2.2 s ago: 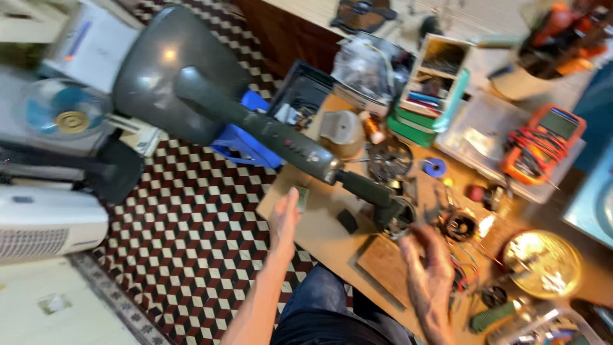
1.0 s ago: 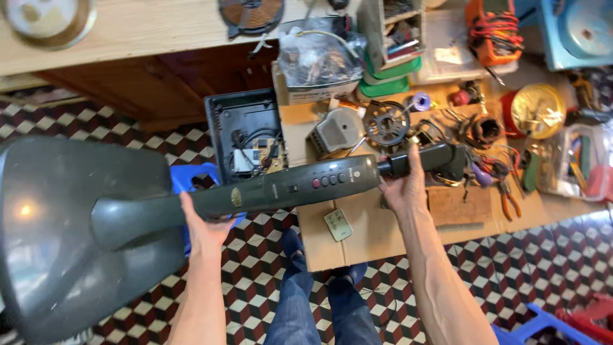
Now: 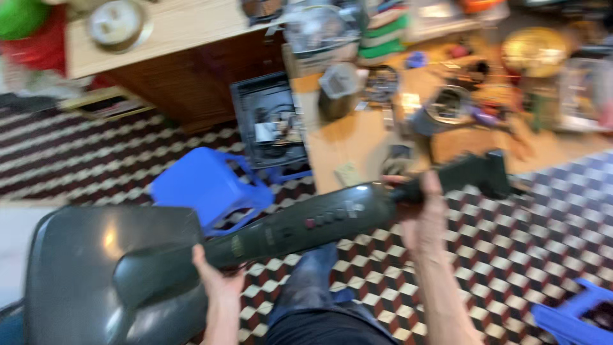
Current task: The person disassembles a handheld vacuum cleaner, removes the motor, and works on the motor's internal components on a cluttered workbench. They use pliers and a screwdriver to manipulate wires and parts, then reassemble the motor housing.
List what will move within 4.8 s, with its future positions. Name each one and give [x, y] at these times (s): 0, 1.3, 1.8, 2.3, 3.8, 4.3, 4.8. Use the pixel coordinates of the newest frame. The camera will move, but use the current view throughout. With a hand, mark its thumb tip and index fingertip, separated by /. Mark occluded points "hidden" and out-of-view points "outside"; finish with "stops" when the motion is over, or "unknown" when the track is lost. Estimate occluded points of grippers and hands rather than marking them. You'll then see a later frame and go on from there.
dark green fan stand with base: [278, 233] [283, 258] [313, 277] [340, 322] outside outside outside
olive metal fan motor housing: hidden [445, 258] [432, 221] [533, 304] outside outside outside
left hand: [194, 246]/[216, 239] [224, 271]/[248, 263] [247, 268]/[272, 268] [281, 271]/[299, 278] outside outside outside
right hand: [433, 176]/[411, 176] [527, 290]/[485, 269] [463, 229]/[444, 211] [576, 336]/[552, 299] outside outside outside

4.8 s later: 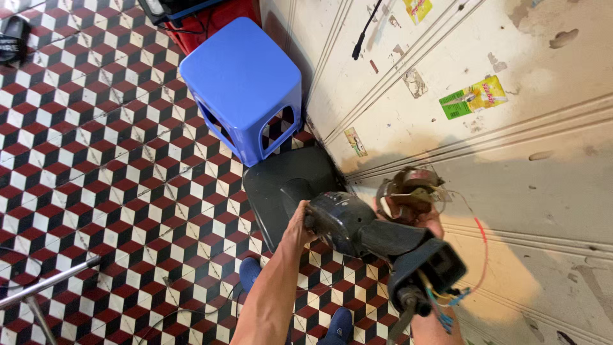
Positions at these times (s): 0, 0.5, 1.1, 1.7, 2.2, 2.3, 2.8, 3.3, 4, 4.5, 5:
dark green fan stand with base: [330, 218] [317, 209] [370, 280] [370, 280] [370, 280] [370, 280] [370, 280] [370, 280] [370, 280] [370, 280] hidden
olive metal fan motor housing: [410, 194] [399, 200] [382, 218] [371, 217] [367, 198] [367, 193] [385, 188] [385, 188] hidden hidden hidden
left hand: [308, 201]/[316, 210] [297, 217]/[304, 226] [400, 267]/[387, 237] [382, 244]/[390, 231] [402, 252]/[367, 235] [399, 260]/[365, 239] [354, 285]/[335, 271] outside outside outside outside
right hand: [441, 198]/[416, 182] [423, 206]/[410, 202] [398, 255]/[405, 247] [445, 240]/[434, 219] [410, 198]/[391, 191] [412, 194]/[396, 184] [476, 189]/[458, 177] outside/[314, 332] outside outside outside

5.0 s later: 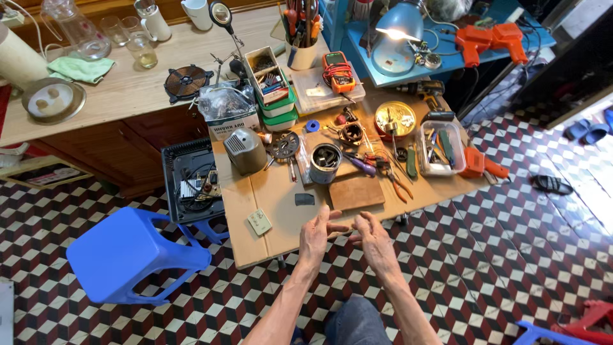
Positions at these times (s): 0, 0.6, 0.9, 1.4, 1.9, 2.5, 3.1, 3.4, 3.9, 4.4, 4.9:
open tin can of parts: [325, 163] [356, 149] [367, 126] [372, 91] stops
motor stator with copper windings: [351, 133] [377, 135] [373, 136] [371, 134] [365, 142] [367, 125] [376, 117] [377, 116] [375, 111] [376, 111] [381, 113]
metal motor end cover with linkage: hidden [368, 134] [364, 135] [362, 135] [355, 140] [373, 121] [383, 114] [384, 113] [381, 110] [382, 111] [389, 113]
orange-handled pliers: [398, 185] [398, 185] [398, 185] [398, 185] hidden hidden [405, 215] [405, 195] [390, 187] [392, 181] [405, 140]
left hand: [325, 208]/[338, 211] [368, 174]/[332, 148] [368, 156]/[335, 139] [362, 140]/[347, 133] [370, 142]/[347, 161] [375, 119]/[370, 123] [379, 109]/[372, 115] [383, 106]/[369, 114] [374, 104]/[373, 114] [376, 104]/[376, 116] [394, 107]/[368, 116]
right hand: [360, 218]/[361, 213] [381, 154]/[395, 130] [369, 153]/[378, 126] [368, 150]/[377, 128] [369, 145]/[376, 134] [418, 136]/[416, 125] [410, 199]/[417, 194] [411, 173]/[414, 174] [402, 171]/[400, 173] [401, 168]/[404, 170] [414, 122]/[413, 115]

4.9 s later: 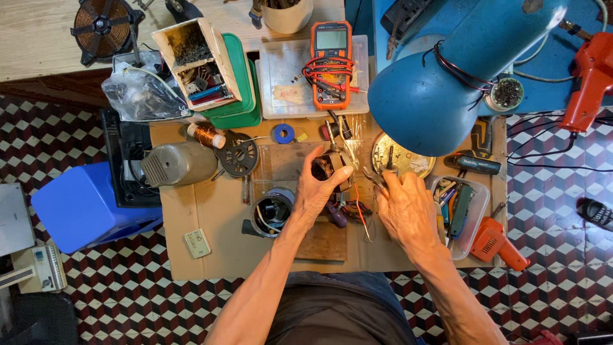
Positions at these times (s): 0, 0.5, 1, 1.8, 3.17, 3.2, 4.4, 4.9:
motor stator with copper windings: [329, 169] [326, 169] [322, 171] [316, 173] [325, 181] [324, 181] [329, 182] [328, 176]
metal motor end cover with linkage: [347, 163] [344, 162] [340, 164] [333, 167] [344, 180] [344, 180] [348, 173] [348, 173]
orange-handled pliers: [376, 181] [369, 180] [370, 183] [360, 175] [381, 223] stops
right hand: [379, 191]/[384, 175] [372, 189]/[379, 176] [381, 189]/[383, 186] [367, 168]/[367, 165] [349, 162]/[346, 164] [351, 161]/[347, 162] [361, 172]/[355, 157] [362, 173]/[357, 153]

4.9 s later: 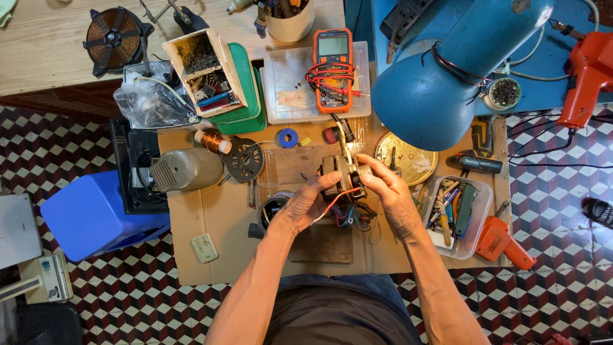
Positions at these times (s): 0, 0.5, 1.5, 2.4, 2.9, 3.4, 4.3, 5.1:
motor stator with copper windings: [332, 178] [335, 179] [340, 183] [342, 188] [341, 189] [335, 188] [332, 195] [327, 203]
metal motor end cover with linkage: [351, 174] [351, 172] [356, 177] [357, 180] [356, 182] [356, 179] [357, 180] [354, 187]
left hand: [336, 175]/[345, 167] [342, 179]/[346, 166] [337, 177]/[352, 174] [338, 173]/[351, 180] [335, 174]/[349, 177] [333, 175]/[346, 178] [332, 176]/[345, 185] [326, 185]/[338, 191]
right hand: [365, 174]/[360, 155] [360, 184]/[359, 172] [367, 171]/[359, 160] [368, 171]/[364, 165] [367, 172]/[359, 169] [366, 173]/[361, 165] [369, 174]/[362, 168] [365, 173]/[356, 171]

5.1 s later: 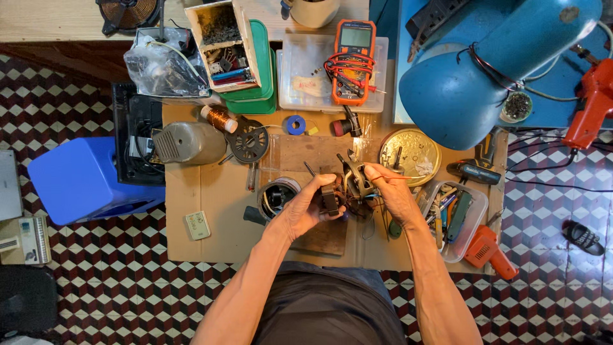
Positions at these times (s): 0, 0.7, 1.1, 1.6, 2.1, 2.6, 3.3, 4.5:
motor stator with copper windings: [328, 195] [317, 187] [314, 184] [323, 181] [328, 182] [327, 183] [313, 172] [318, 154]
left hand: [329, 176]/[340, 184] [301, 174]/[327, 174] [296, 177]/[320, 170] [316, 179]/[331, 167] [337, 192]/[333, 163] [332, 189]/[335, 162] [305, 165]/[320, 161] [304, 142]/[325, 141]
right hand: [368, 168]/[358, 166] [366, 167]/[356, 163] [365, 171]/[357, 162] [371, 170]/[355, 162] [360, 180]/[365, 152] [370, 176]/[363, 158] [349, 196]/[356, 165] [358, 187]/[365, 167]

